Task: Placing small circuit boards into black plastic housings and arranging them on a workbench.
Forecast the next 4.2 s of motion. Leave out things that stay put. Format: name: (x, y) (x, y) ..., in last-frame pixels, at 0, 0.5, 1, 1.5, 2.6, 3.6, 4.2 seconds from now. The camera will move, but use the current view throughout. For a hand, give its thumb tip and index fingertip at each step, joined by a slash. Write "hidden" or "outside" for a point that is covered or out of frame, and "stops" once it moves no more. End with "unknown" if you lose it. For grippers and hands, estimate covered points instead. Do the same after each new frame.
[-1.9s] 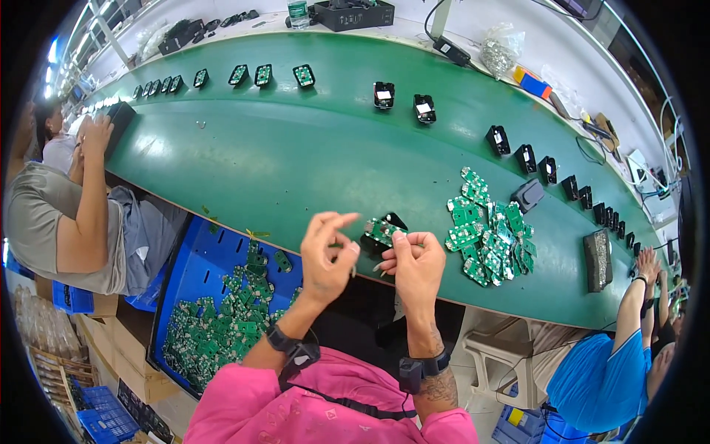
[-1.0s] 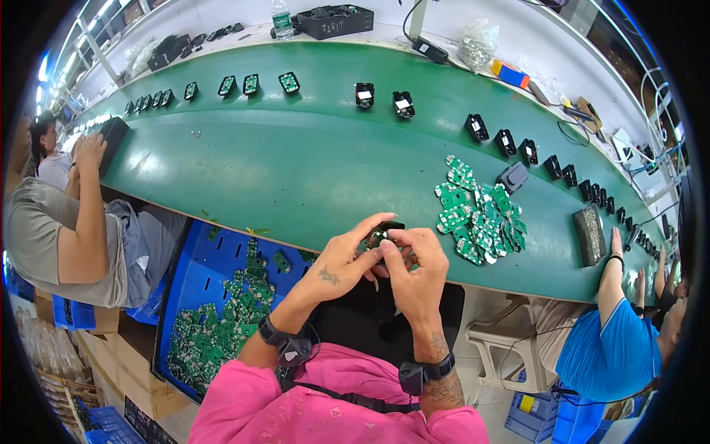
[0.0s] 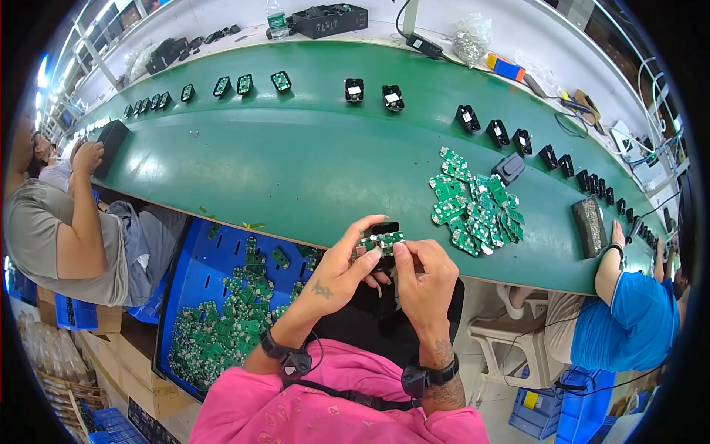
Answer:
black plastic housing: (382, 241) (393, 248) (399, 244) (399, 240) (404, 240) (406, 248) (393, 249)
green circuit board: (383, 242) (379, 256) (396, 253) (401, 255) (408, 253) (406, 257) (412, 268)
left hand: (378, 252)/(381, 219) (385, 264)/(391, 227) (388, 264)/(390, 221) (392, 269)/(392, 218) (394, 268)/(401, 220) (400, 264)/(398, 228) (388, 255)/(392, 226)
right hand: (401, 246)/(404, 247) (389, 259)/(390, 249) (401, 262)/(403, 261) (409, 267)/(414, 265) (414, 271)/(418, 268) (421, 259)/(424, 259) (430, 265)/(427, 271)

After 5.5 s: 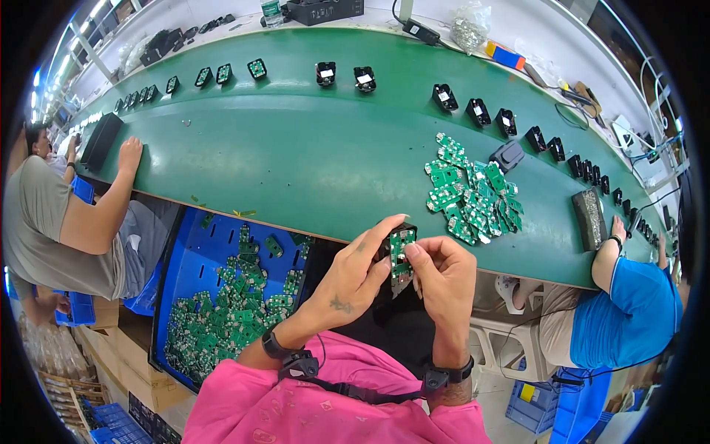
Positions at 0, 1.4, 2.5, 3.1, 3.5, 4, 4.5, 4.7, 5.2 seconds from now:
black plastic housing: (399, 246) (404, 244) (405, 233) (407, 241) (410, 244) (407, 233) (402, 230) (406, 217) (359, 178)
green circuit board: (402, 249) (402, 243) (404, 232) (406, 241) (406, 242) (406, 229) (402, 229) (406, 216) (359, 179)
left hand: (387, 261)/(398, 217) (389, 246)/(392, 218) (388, 231)/(393, 203) (393, 229)/(403, 207) (392, 234)/(399, 206) (390, 219)/(409, 216) (394, 244)/(414, 199) (395, 256)/(411, 192) (353, 211)/(373, 162)
right hand: (410, 245)/(410, 250) (417, 238)/(417, 231) (408, 245)/(406, 220) (417, 233)/(407, 224) (415, 232)/(406, 226) (425, 214)/(406, 236) (408, 248)/(407, 208) (406, 240)/(413, 205) (368, 199)/(376, 184)

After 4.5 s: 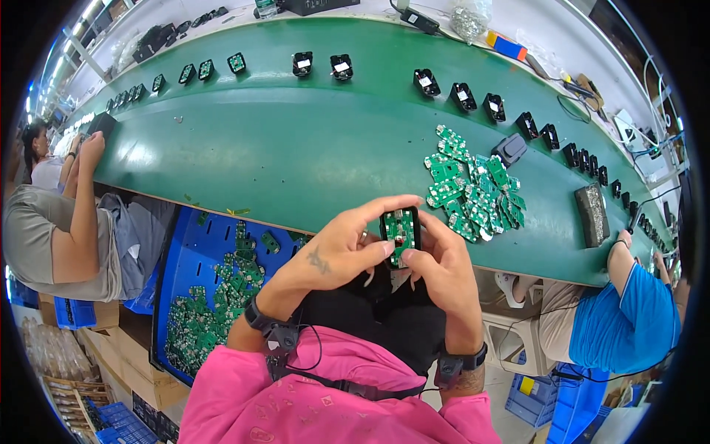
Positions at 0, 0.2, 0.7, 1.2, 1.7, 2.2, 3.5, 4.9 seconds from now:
black plastic housing: (401, 235) (404, 218) (353, 171) (266, 59) (270, 53) stops
green circuit board: (401, 234) (404, 217) (353, 172) (267, 59) (270, 52) stops
black plastic housing: (302, 63) (302, 63) (302, 63) (302, 63) (299, 64) (386, 183) (395, 182) (411, 204)
green circuit board: hidden hidden hidden hidden hidden hidden (395, 196) (417, 217)
left hand: (392, 247)/(414, 199) (393, 258)/(410, 191) (349, 210)/(370, 158) (266, 82)/(272, 56) (300, 87)/(302, 59) (389, 215)/(382, 155) (385, 200)/(382, 194) (407, 225)/(413, 189)
right hand: (407, 250)/(406, 207) (405, 241)/(412, 203) (365, 197)/(373, 180) (372, 209)/(375, 200) (371, 208)/(373, 199) (462, 173)/(474, 163) (411, 195)/(413, 192) (428, 211)/(427, 206)

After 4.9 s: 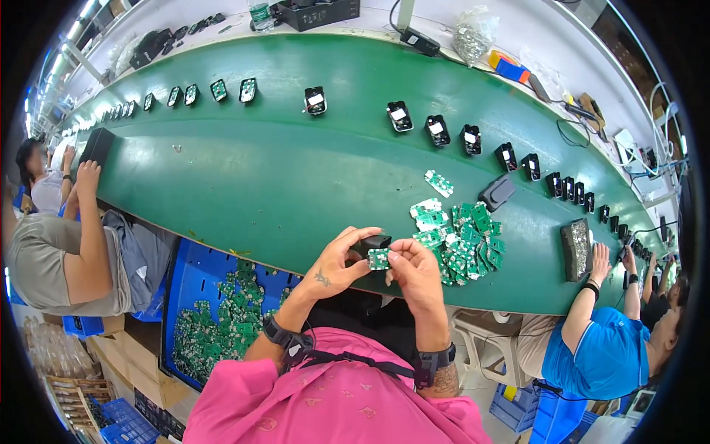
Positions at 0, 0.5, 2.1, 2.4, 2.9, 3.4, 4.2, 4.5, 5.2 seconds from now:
black plastic housing: (374, 246) (369, 251) (381, 269) (381, 274) (382, 277) (385, 271) (392, 276) (399, 284) (400, 287)
green circuit board: (379, 259) (366, 265) (381, 278) (378, 285) (382, 281) (386, 279) (395, 288) (401, 296) (400, 303)
left hand: (369, 267)/(377, 232) (373, 283)/(376, 234) (383, 295)/(384, 247) (384, 296)/(385, 248) (382, 297)/(386, 253) (383, 290)/(382, 242) (386, 301)/(384, 251) (394, 310)/(389, 255) (389, 315)/(398, 265)
right hand: (389, 254)/(389, 248) (386, 263)/(389, 256) (402, 277)/(408, 272) (399, 280)/(403, 277) (405, 280)/(409, 280) (389, 287)/(393, 278) (405, 298)/(409, 300) (407, 309)/(401, 308) (410, 313)/(411, 311)

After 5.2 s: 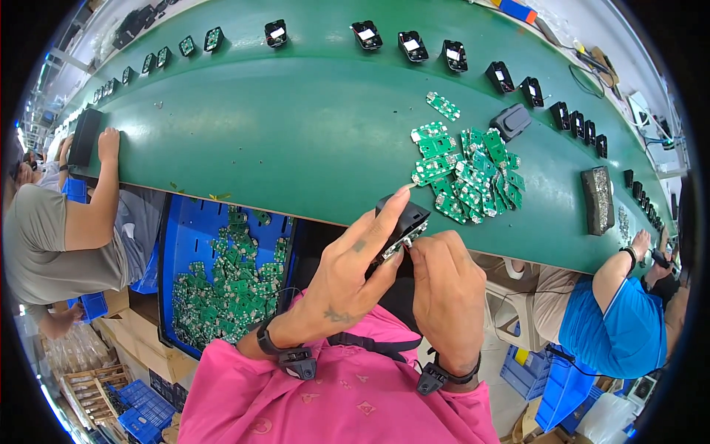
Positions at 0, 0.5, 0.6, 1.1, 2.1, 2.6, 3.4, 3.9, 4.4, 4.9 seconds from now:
black plastic housing: (403, 220) (400, 214) (395, 209) (403, 232) (413, 242) (411, 238) (414, 241) (412, 223) (416, 234) (402, 216)
green circuit board: (404, 241) (403, 232) (395, 223) (410, 249) (426, 265) (417, 252) (412, 241) (409, 222) (414, 233) (401, 211)
left hand: (391, 257)/(399, 190) (390, 246)/(400, 189) (390, 238)/(391, 182) (385, 238)/(400, 198) (409, 266)/(417, 204) (389, 249)/(402, 202) (401, 238)/(408, 204) (398, 218)/(403, 189) (399, 240)/(418, 196) (386, 206)/(399, 190)
right hand: (416, 254)/(418, 251) (410, 244)/(412, 240) (411, 236)/(415, 230) (433, 246)/(427, 250) (443, 241)/(439, 263) (431, 245)/(426, 250) (427, 233)/(427, 218) (419, 216)/(419, 199) (415, 242)/(423, 200) (418, 219)/(413, 198)

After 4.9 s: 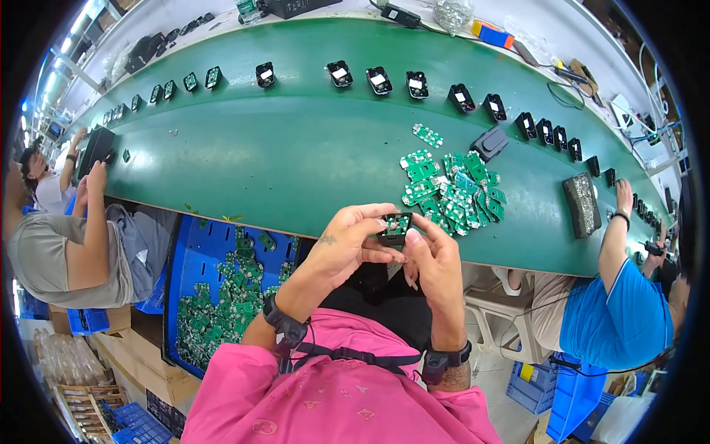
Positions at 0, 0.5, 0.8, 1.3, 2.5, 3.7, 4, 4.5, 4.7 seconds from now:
black plastic housing: (396, 229) (368, 210) (309, 120) (292, 64) stops
green circuit board: (395, 225) (369, 211) (309, 121) (292, 63) stops
black plastic housing: (339, 74) (339, 74) (339, 74) (339, 74) (339, 74) (377, 197) (385, 207) (391, 201) (383, 185)
green circuit board: (428, 135) (428, 135) (428, 135) (428, 135) (410, 155) (370, 194) (373, 201) (377, 197) (379, 189)
left hand: (382, 222)/(393, 209) (381, 238)/(378, 192) (326, 145)/(309, 106) (313, 90)/(296, 51) (354, 209)/(344, 198) (364, 204)/(351, 170) (373, 213)/(378, 181) (385, 215)/(378, 170) (378, 208)/(362, 156)
right hand: (410, 232)/(405, 215) (383, 228)/(388, 193) (371, 210)/(377, 191) (372, 208)/(374, 207) (425, 161)/(427, 155) (387, 192)/(393, 181) (391, 199)/(393, 187) (391, 200)/(392, 196) (398, 203)/(402, 203)

